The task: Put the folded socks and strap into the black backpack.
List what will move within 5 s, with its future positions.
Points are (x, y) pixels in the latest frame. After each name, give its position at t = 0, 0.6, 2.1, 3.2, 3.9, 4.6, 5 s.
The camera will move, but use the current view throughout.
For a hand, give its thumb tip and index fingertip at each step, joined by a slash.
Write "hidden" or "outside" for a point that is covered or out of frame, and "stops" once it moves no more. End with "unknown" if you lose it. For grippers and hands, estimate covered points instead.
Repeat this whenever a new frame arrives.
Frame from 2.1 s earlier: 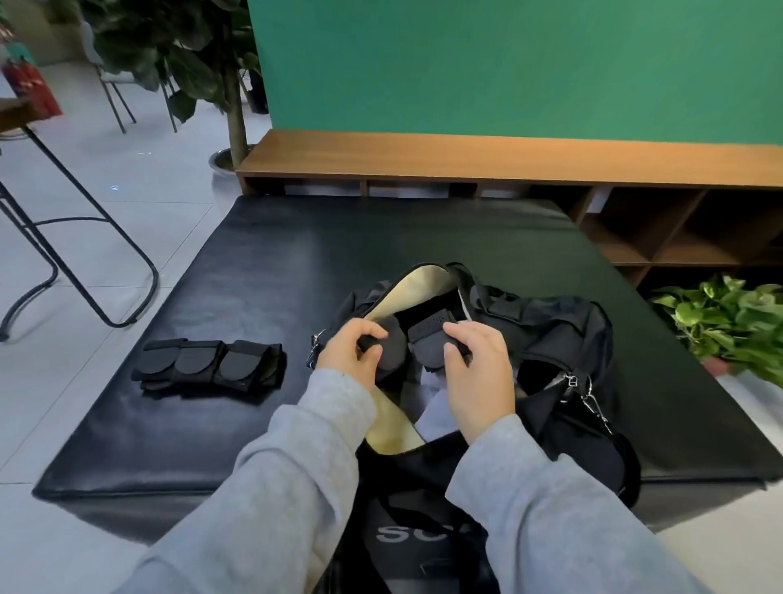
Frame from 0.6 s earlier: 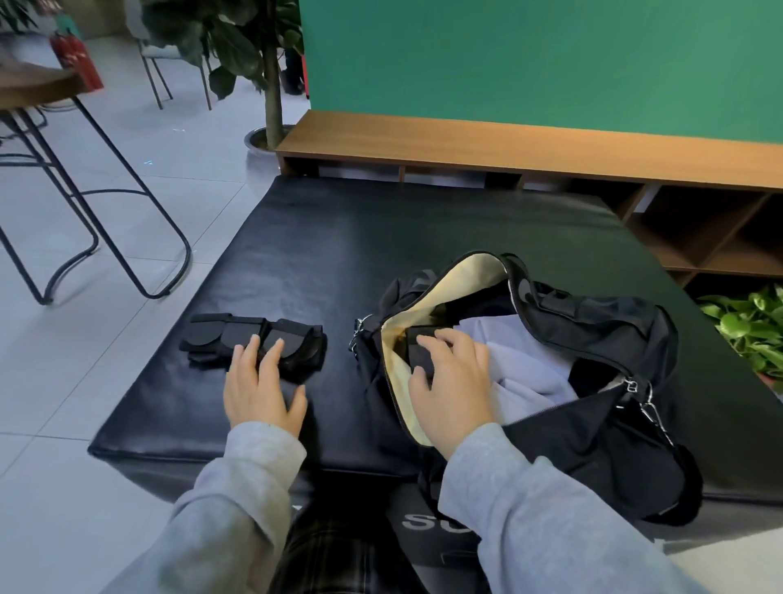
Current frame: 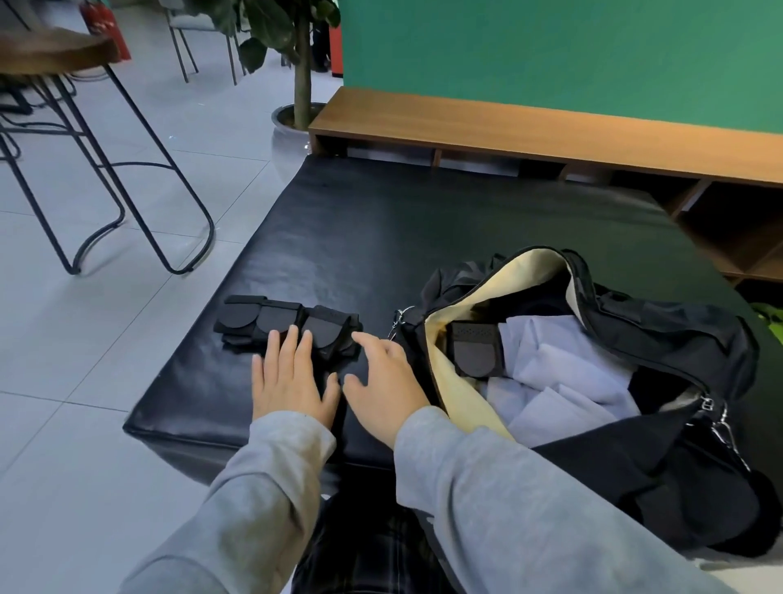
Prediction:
black backpack with cream lining: (587, 398) (587, 398) (587, 398) (586, 382) (575, 382) stops
folded black strap: (330, 332) (335, 333) (558, 388) (489, 395) hidden hidden hidden
left hand: (329, 372)/(303, 337) (326, 375)/(318, 346) (439, 447)/(474, 404) (479, 438)/(500, 433) (459, 427)/(475, 414) (263, 375)/(221, 329) (259, 347)/(231, 302)
right hand: (348, 370)/(350, 328) (331, 356)/(333, 323) (566, 407)/(553, 391) (499, 381)/(468, 371) (476, 354)/(458, 334) (328, 357)/(317, 336) (326, 375)/(315, 335)

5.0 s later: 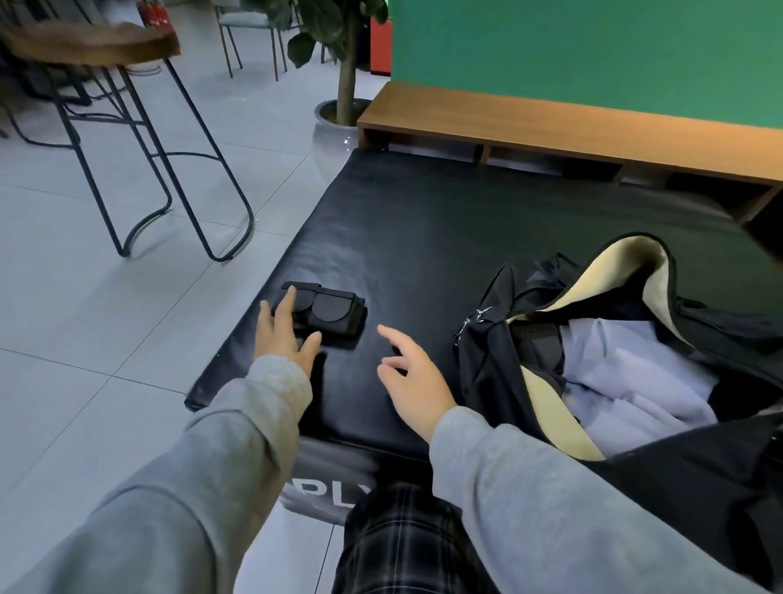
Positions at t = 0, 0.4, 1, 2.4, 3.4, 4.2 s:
folded black strap: (336, 314) (336, 314) (356, 317) (409, 387) (564, 321) (572, 335)
folded black strap: (300, 305) (300, 305) (324, 312) (372, 383) (526, 320) (584, 344)
left hand: (313, 334)/(287, 288) (317, 309)/(296, 274) (324, 321)/(320, 295) (387, 377)/(373, 352) (511, 328)/(508, 286) (540, 346)/(565, 317)
right hand: (382, 366)/(372, 325) (367, 346)/(363, 302) (359, 333)/(362, 303) (414, 406)/(413, 370) (556, 322)/(572, 318) (580, 338)/(571, 316)

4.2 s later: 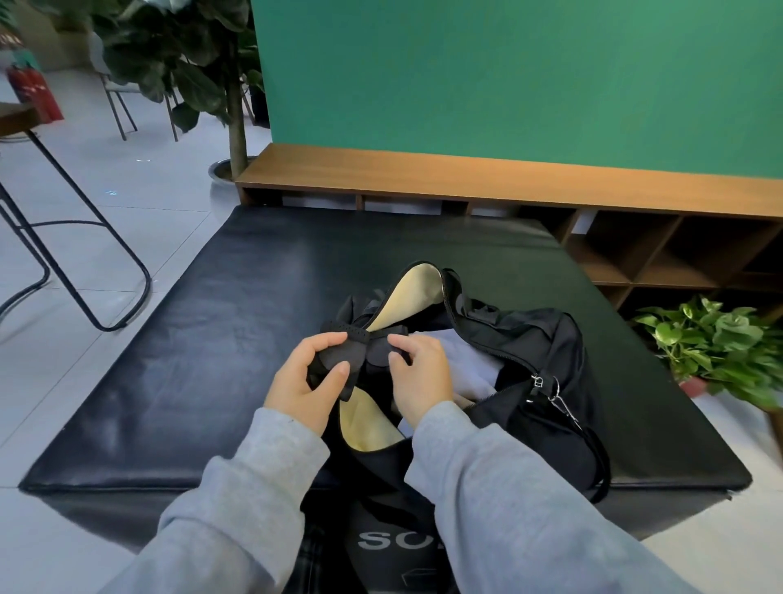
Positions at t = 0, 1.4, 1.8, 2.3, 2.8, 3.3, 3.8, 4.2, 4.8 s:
black backpack with cream lining: (471, 386) (471, 386) (462, 390) (466, 388) (448, 384) (436, 388) (425, 393) stops
folded black strap: (343, 355) (380, 360) (388, 387) (387, 385) hidden hidden hidden hidden hidden
left hand: (343, 363)/(348, 336) (372, 382)/(390, 338) (336, 406)/(349, 367) (333, 390)/(343, 341) (418, 395)/(436, 370) (471, 417)/(496, 405) (610, 386)/(636, 354) (634, 375)/(620, 382) (572, 343)/(564, 352)
right hand: (393, 350)/(390, 333) (381, 370)/(396, 331) (396, 387)/(396, 355) (392, 394)/(387, 375) (526, 405)/(541, 365) (567, 392)/(561, 394) (620, 380)/(611, 373) (622, 387)/(612, 387) (601, 376)/(610, 393)

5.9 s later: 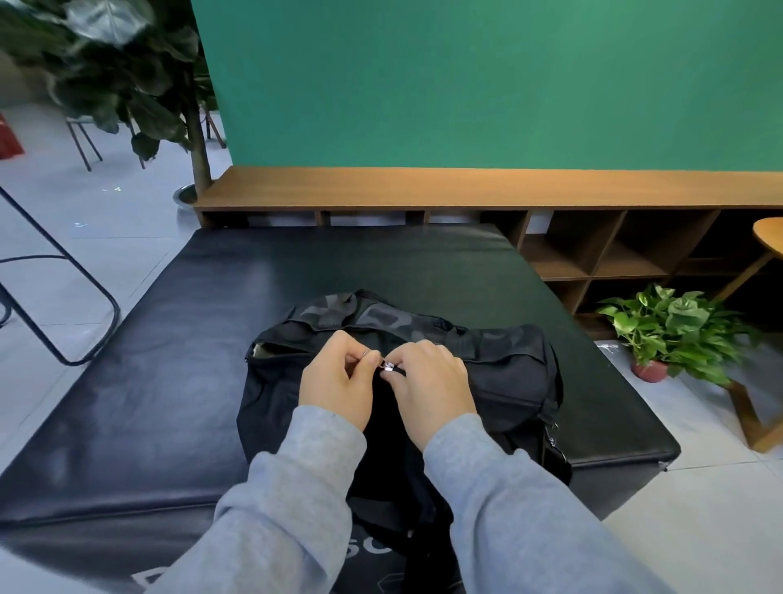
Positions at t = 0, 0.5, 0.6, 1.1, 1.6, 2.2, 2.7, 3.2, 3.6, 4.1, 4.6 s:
black backpack with cream lining: (398, 398) (400, 401) (397, 401) (399, 401) (400, 414) (383, 400) (381, 352) (381, 298) (376, 204) (394, 134) (359, 152)
left hand: (371, 352)/(371, 362) (259, 353)/(255, 363) (248, 358)/(245, 366) (348, 370)/(354, 351) (326, 326)/(337, 323) (316, 313)/(327, 316) (328, 275)/(334, 283) (328, 237)/(335, 241) (331, 140)/(335, 151) (328, 66)/(332, 80) (307, 116)/(309, 125)
right hand: (383, 357)/(381, 350) (405, 357)/(403, 362) (406, 359)/(404, 363) (412, 363)/(407, 367) (411, 375)/(428, 334) (423, 354)/(421, 345) (427, 301)/(420, 296) (430, 250)/(423, 252) (449, 180)/(439, 187) (445, 93)/(444, 103) (403, 120)/(405, 113)

